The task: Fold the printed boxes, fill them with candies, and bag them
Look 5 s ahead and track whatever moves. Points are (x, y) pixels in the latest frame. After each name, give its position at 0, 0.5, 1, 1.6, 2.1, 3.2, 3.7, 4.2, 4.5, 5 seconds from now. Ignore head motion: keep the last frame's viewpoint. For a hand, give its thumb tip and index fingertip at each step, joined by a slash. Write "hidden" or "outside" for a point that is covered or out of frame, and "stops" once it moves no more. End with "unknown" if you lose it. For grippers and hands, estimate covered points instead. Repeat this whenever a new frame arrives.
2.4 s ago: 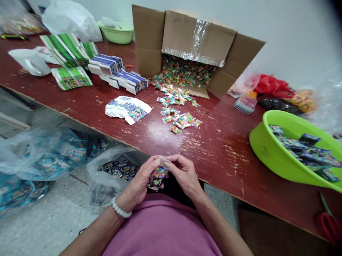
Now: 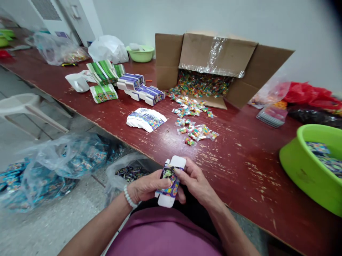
purple printed candy box: (170, 183) (168, 176) (172, 178) (169, 187) (168, 189) (170, 187) (152, 202) (153, 183) (166, 183) (167, 185)
clear packet of colorful candies: (190, 142) (190, 142) (190, 142) (190, 142) (190, 142) (190, 142) (187, 152) (190, 164) (174, 169) hidden
left hand: (170, 182)/(180, 184) (181, 180)/(178, 183) (176, 178)/(171, 160) (172, 171)/(165, 162) (173, 170)/(178, 174) (173, 170)/(177, 164) (154, 201)/(155, 189) (154, 189)/(160, 180) (167, 192)/(172, 175) (174, 190)/(175, 174)
right hand: (177, 169)/(175, 165) (177, 170)/(175, 167) (178, 168)/(180, 162) (176, 172)/(177, 168) (176, 176)/(176, 175) (177, 171)/(173, 171) (188, 152)/(188, 152) (188, 157)/(191, 158) (178, 161)/(181, 162) (174, 172)/(172, 173)

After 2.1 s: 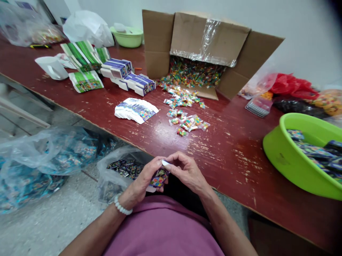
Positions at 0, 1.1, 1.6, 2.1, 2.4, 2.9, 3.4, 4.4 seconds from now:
purple printed candy box: (159, 178) (160, 176) (143, 191) (143, 174) (156, 172) (157, 174) (155, 176) (150, 177)
clear packet of colorful candies: (182, 132) (182, 132) (178, 142) (181, 154) (165, 158) hidden hidden hidden
left hand: (163, 160)/(169, 164) (163, 160)/(168, 154) (145, 190)/(146, 179) (145, 179)/(151, 171) (158, 181)/(163, 165) (165, 178)/(166, 164) (158, 159)/(163, 161) (157, 159)/(164, 156)
right hand: (166, 165)/(166, 164) (168, 161)/(164, 161) (180, 143)/(179, 142) (179, 147)/(182, 148) (168, 151)/(171, 151) (165, 162)/(163, 162) (163, 164)/(162, 164) (157, 172)/(154, 169)

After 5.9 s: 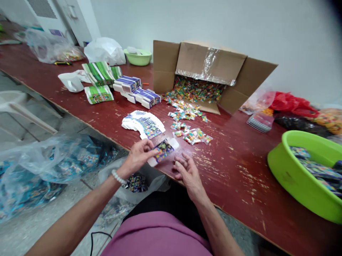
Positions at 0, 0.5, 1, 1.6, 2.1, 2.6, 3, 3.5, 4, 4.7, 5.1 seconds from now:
purple printed candy box: (163, 151) (167, 184) (171, 177) (166, 186) (165, 186) (167, 185) (167, 189) (144, 204) (160, 185) (161, 188) (159, 192)
clear packet of colorful candies: (207, 139) (207, 139) (207, 139) (207, 139) (207, 139) (207, 139) (207, 139) (205, 137) (179, 169) hidden hidden
left hand: (160, 151)/(153, 150) (174, 195)/(177, 190) (173, 176)/(171, 169) (168, 173)/(168, 173) (165, 166)/(171, 176) (168, 169)/(175, 172) (171, 182)/(173, 180) (139, 204)/(145, 200) (163, 185)/(166, 175) (165, 169)/(172, 173) (162, 165)/(172, 171)
right hand: (177, 162)/(181, 154) (174, 170)/(169, 160) (175, 168)/(175, 164) (174, 171)/(175, 163) (173, 171)/(171, 174) (174, 174)/(172, 176) (188, 145)/(185, 142) (199, 133)/(198, 136) (183, 166)/(181, 168) (172, 176)/(172, 168) (169, 179)/(166, 182)

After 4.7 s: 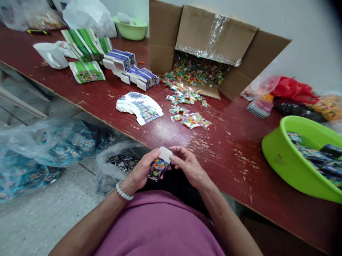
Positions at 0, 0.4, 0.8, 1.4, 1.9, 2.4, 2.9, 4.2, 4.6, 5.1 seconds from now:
purple printed candy box: (159, 166) (156, 170) (158, 168) (142, 164) hidden hidden hidden hidden hidden hidden
purple printed candy box: (150, 114) (150, 114) (150, 114) (150, 114) (150, 114) (166, 137) (163, 165) (165, 167) (160, 170) (162, 165)
left hand: (163, 150)/(169, 155) (159, 147)/(169, 153) (158, 146)/(173, 153) (146, 153)/(150, 149) (141, 119)/(134, 121) (153, 145)/(145, 149) (165, 166)/(175, 165) (167, 156)/(167, 155) (164, 149)/(169, 155) (163, 146)/(171, 148)
right hand: (169, 157)/(170, 150) (167, 160)/(163, 163) (165, 158)/(165, 160) (163, 162)/(160, 157) (171, 154)/(169, 150) (176, 140)/(176, 137) (170, 154)/(167, 141) (172, 153)/(173, 147) (170, 155)/(169, 157) (169, 152)/(170, 154)

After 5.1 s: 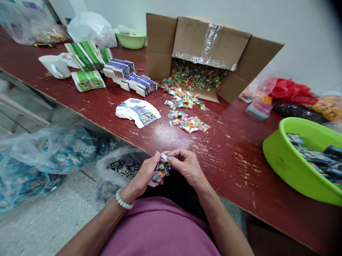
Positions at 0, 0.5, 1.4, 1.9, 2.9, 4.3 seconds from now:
purple printed candy box: (160, 171) (159, 172) (148, 186) (142, 183) (156, 174) (150, 176)
left hand: (161, 152)/(170, 153) (162, 154)/(168, 152) (153, 180)/(149, 178) (145, 185)/(142, 181) (157, 156)/(165, 164) (154, 157)/(161, 154)
right hand: (167, 158)/(168, 160) (166, 159)/(166, 163) (187, 141)/(183, 137) (178, 144)/(180, 146) (169, 159)/(170, 155) (157, 173)/(157, 165)

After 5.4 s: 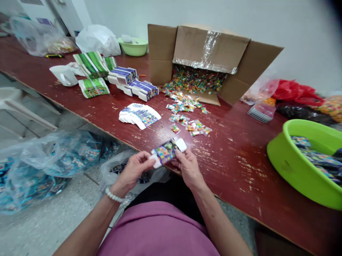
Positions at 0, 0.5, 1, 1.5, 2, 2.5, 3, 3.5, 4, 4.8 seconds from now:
purple printed candy box: (167, 151) (162, 175) (164, 166) (167, 172) (163, 178) (161, 180) (161, 178) (159, 189) (153, 192) (158, 174)
clear packet of colorful candies: (175, 129) (175, 129) (175, 129) (175, 129) (175, 129) (175, 129) (175, 129) (174, 129) (174, 134) (173, 165)
left hand: (156, 160)/(151, 162) (165, 181)/(173, 178) (172, 167)/(171, 165) (168, 168)/(166, 159) (164, 162)/(169, 161) (166, 162)/(173, 159) (166, 159)/(173, 159) (153, 187)/(162, 168) (157, 199)/(154, 197) (165, 175)/(165, 170)
right hand: (176, 150)/(177, 146) (168, 165)/(165, 157) (172, 159)/(172, 158) (175, 158)/(175, 162) (172, 163)/(170, 163) (169, 164)/(170, 165) (167, 171)/(164, 168) (171, 140)/(171, 136) (176, 139)/(178, 137) (179, 165)/(181, 159)

